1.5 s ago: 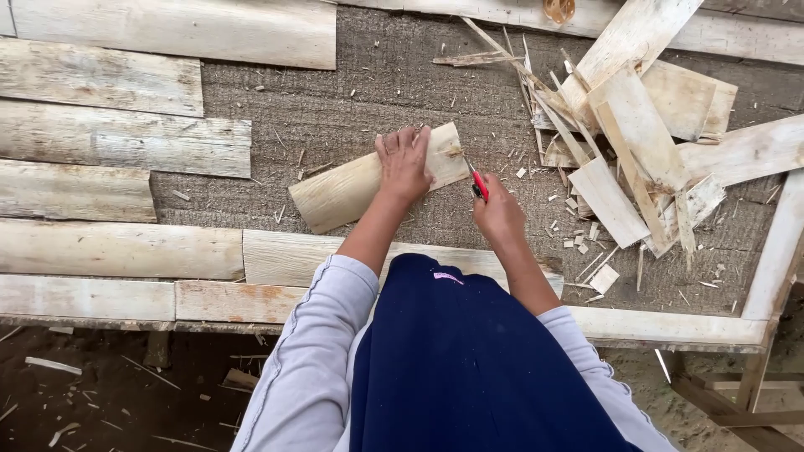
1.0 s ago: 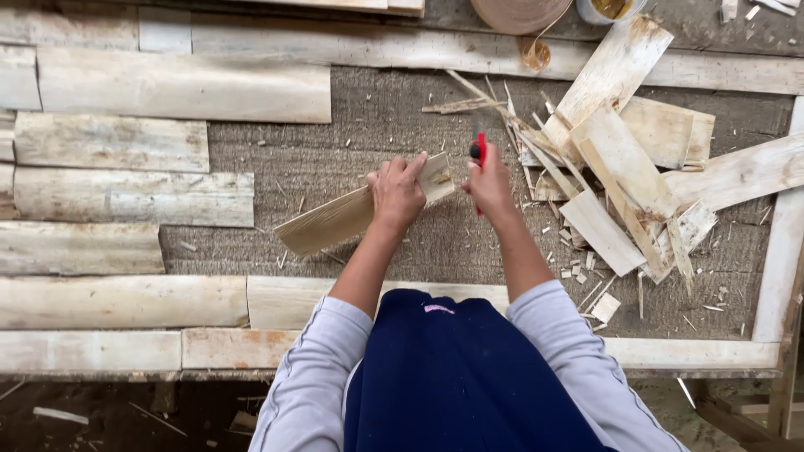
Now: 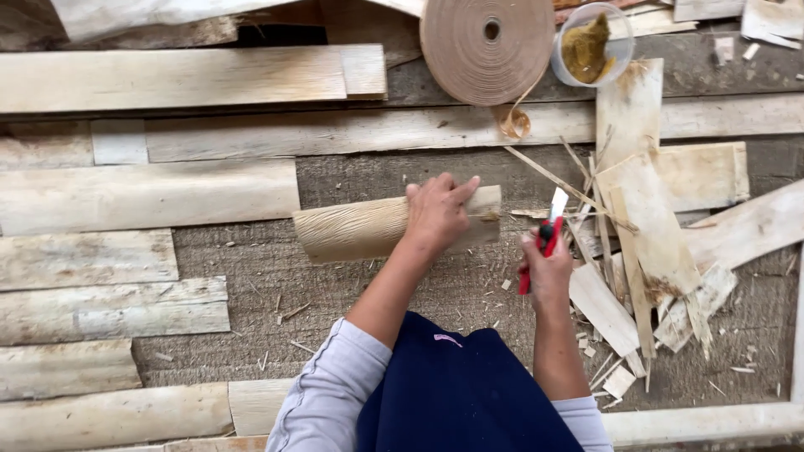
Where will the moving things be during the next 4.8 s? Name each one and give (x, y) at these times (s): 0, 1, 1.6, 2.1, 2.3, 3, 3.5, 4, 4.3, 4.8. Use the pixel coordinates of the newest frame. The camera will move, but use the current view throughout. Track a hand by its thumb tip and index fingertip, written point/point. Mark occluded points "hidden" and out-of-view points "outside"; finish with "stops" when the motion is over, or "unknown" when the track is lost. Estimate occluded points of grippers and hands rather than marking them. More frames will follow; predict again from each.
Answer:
red utility knife: (549, 234) (495, 185) (498, 181) (498, 181) (500, 181) (516, 263) (575, 284) (714, 255) (755, 258) (761, 255)
short curved veneer sheet with a knot: (397, 223) (395, 184) (394, 185) (394, 184) (394, 184) (383, 181) stops
left hand: (459, 205)/(479, 187) (404, 219)/(389, 188) (403, 217)/(387, 186) (402, 214)/(387, 184) (402, 215)/(386, 186) (426, 263)/(424, 235) (538, 327)/(544, 309) (639, 290)/(646, 273) (678, 305)/(704, 280) (675, 308)/(709, 285)
right hand: (522, 238)/(532, 233) (473, 195)/(488, 186) (474, 194)/(488, 186) (475, 195)/(490, 187) (478, 195)/(493, 188) (495, 263)/(500, 271) (565, 292)/(573, 281) (700, 265)/(712, 259) (736, 258)/(742, 258) (734, 255)/(746, 256)

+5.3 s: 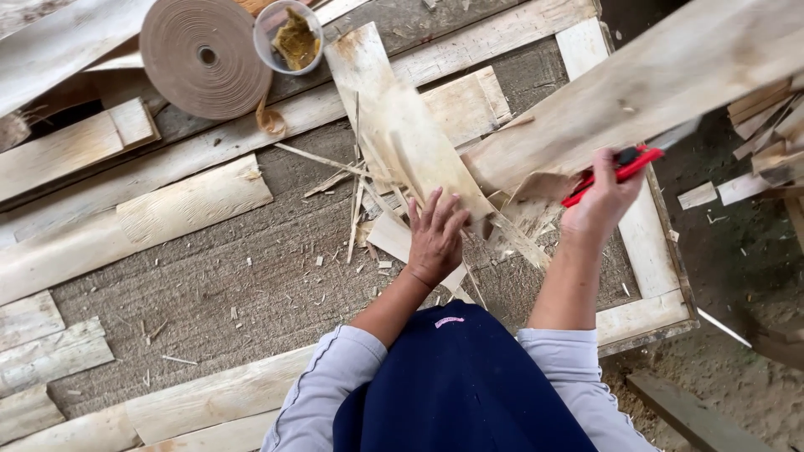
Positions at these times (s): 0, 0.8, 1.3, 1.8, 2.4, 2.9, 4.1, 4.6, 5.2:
red utility knife: (624, 163) (503, 219) (325, 334) (397, 248) (424, 247) (342, 256) (327, 265) (330, 257) (292, 269)
long pale veneer strip: (653, 94) (468, 153) (259, 242) (207, 279) (237, 295) (215, 306) (220, 300) (238, 281) (244, 288)
small rectangular veneer piece: (408, 247) (408, 247) (408, 247) (408, 247) (360, 255) (318, 262) (307, 252) (302, 261) (273, 281)
left hand: (452, 234)/(470, 215) (391, 207)/(389, 190) (188, 261)/(197, 250) (153, 254)/(169, 247) (264, 256)/(269, 250) (266, 271)/(270, 256) (296, 305)/(292, 257) (275, 307)/(261, 297) (258, 309)/(254, 307)
right hand: (606, 149)/(636, 143) (491, 203)/(494, 199) (304, 344)/(303, 336) (390, 263)/(399, 256) (407, 257)/(418, 249) (322, 271)/(335, 254) (317, 278)/(319, 274) (325, 276)/(328, 262) (300, 294)/(297, 289)

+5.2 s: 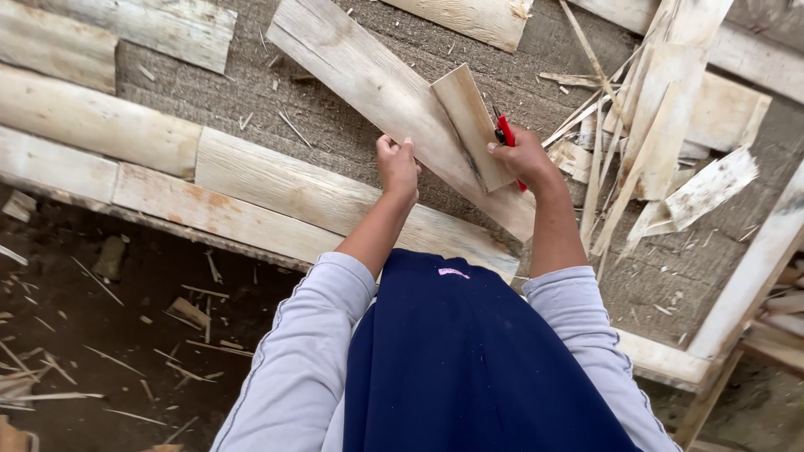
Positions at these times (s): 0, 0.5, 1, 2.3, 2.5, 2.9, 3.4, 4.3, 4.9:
red utility knife: (504, 132) (526, 127) (460, 121) (483, 133) (496, 126) (482, 129) (499, 111) (453, 80) (420, 80)
small rectangular veneer piece: (475, 128) (492, 119) (427, 118) (424, 116) (424, 116) (422, 116) stops
left hand: (407, 141)/(393, 135) (399, 145)/(379, 134) (400, 140)/(362, 118) (449, 142)/(406, 91) stops
right hand: (488, 159)/(487, 152) (508, 141)/(513, 111) (447, 133)/(447, 107) (465, 138)/(466, 123) (476, 139)/(480, 126) (466, 143)/(468, 142) (480, 121)/(487, 115) (445, 107)/(451, 94) (424, 100)/(432, 88)

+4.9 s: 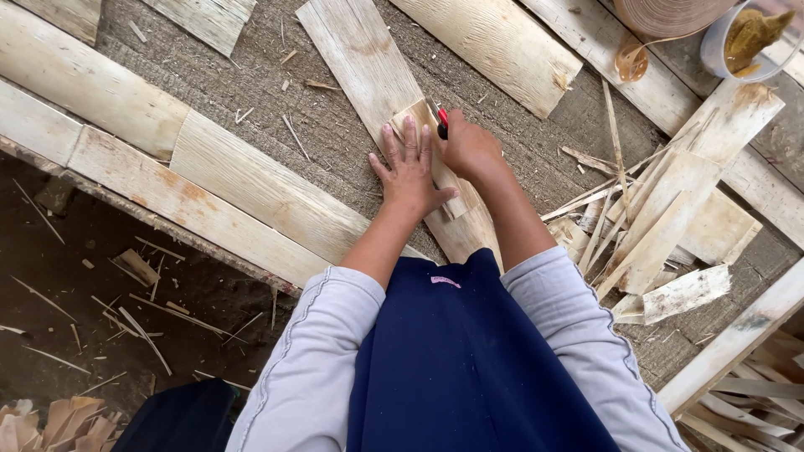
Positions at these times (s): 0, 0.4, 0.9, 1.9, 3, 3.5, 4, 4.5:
red utility knife: (442, 121) (444, 127) (456, 152) (470, 182) (488, 217) (494, 232) (503, 248) (506, 257)
left hand: (455, 195)/(425, 129) (452, 193)/(425, 128) (452, 188)/(423, 128) (471, 201)/(439, 136) (471, 204)/(441, 143) stops
right hand: (441, 143)/(452, 132) (447, 154)/(457, 139) (467, 172)/(467, 166) (481, 200)/(483, 195) (505, 237)/(499, 230) (513, 257)/(506, 246) (518, 272)/(513, 262) (525, 284)/(518, 271)

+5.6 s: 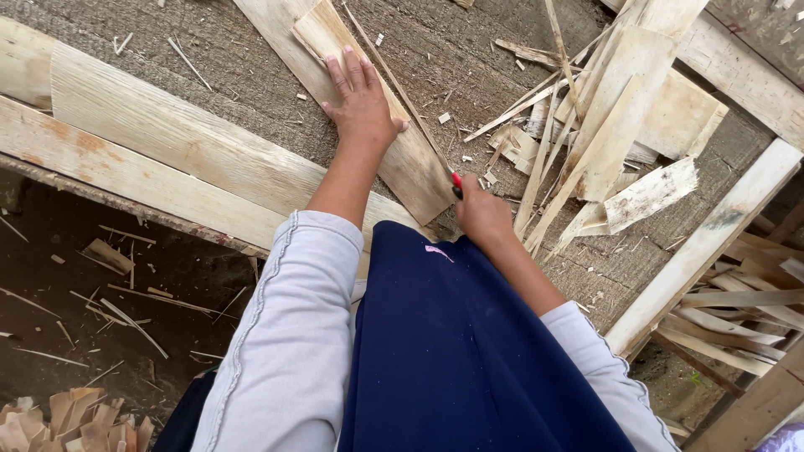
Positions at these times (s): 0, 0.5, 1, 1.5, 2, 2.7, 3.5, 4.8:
red utility knife: (456, 182) (486, 176) (457, 188) (463, 196) (475, 209) (456, 192) (461, 199) (464, 220)
long thin veneer sliver: (396, 88) (422, 79) stops
right hand: (464, 202)/(469, 194) (482, 192)/(490, 189) (472, 209)/(468, 206) (481, 221)/(474, 215) (489, 225)/(485, 225) (471, 215)/(467, 210) (468, 214)/(474, 215) (459, 232)/(469, 231)

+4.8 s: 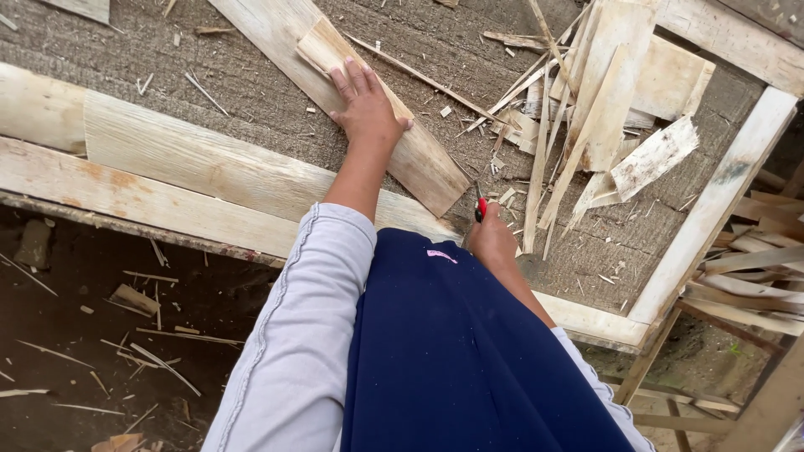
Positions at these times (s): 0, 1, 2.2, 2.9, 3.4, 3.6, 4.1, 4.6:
red utility knife: (480, 207) (405, 115) (373, 51) outside outside outside outside outside
long pale veneer strip: (333, 82) (317, 58) (344, 94) (331, 78) stops
small rectangular veneer piece: (353, 78) (375, 79) (453, 55) stops
left hand: (412, 123)/(365, 67) (313, 88)/(319, 42) (325, 45)/outside (306, 31)/outside (301, 23)/outside (294, 22)/outside (296, 24)/outside (303, 26)/outside
right hand: (477, 220)/(486, 218) (390, 137)/(414, 115) (347, 68)/(366, 56) outside outside outside (287, 0)/outside (297, 13)/(313, 5)

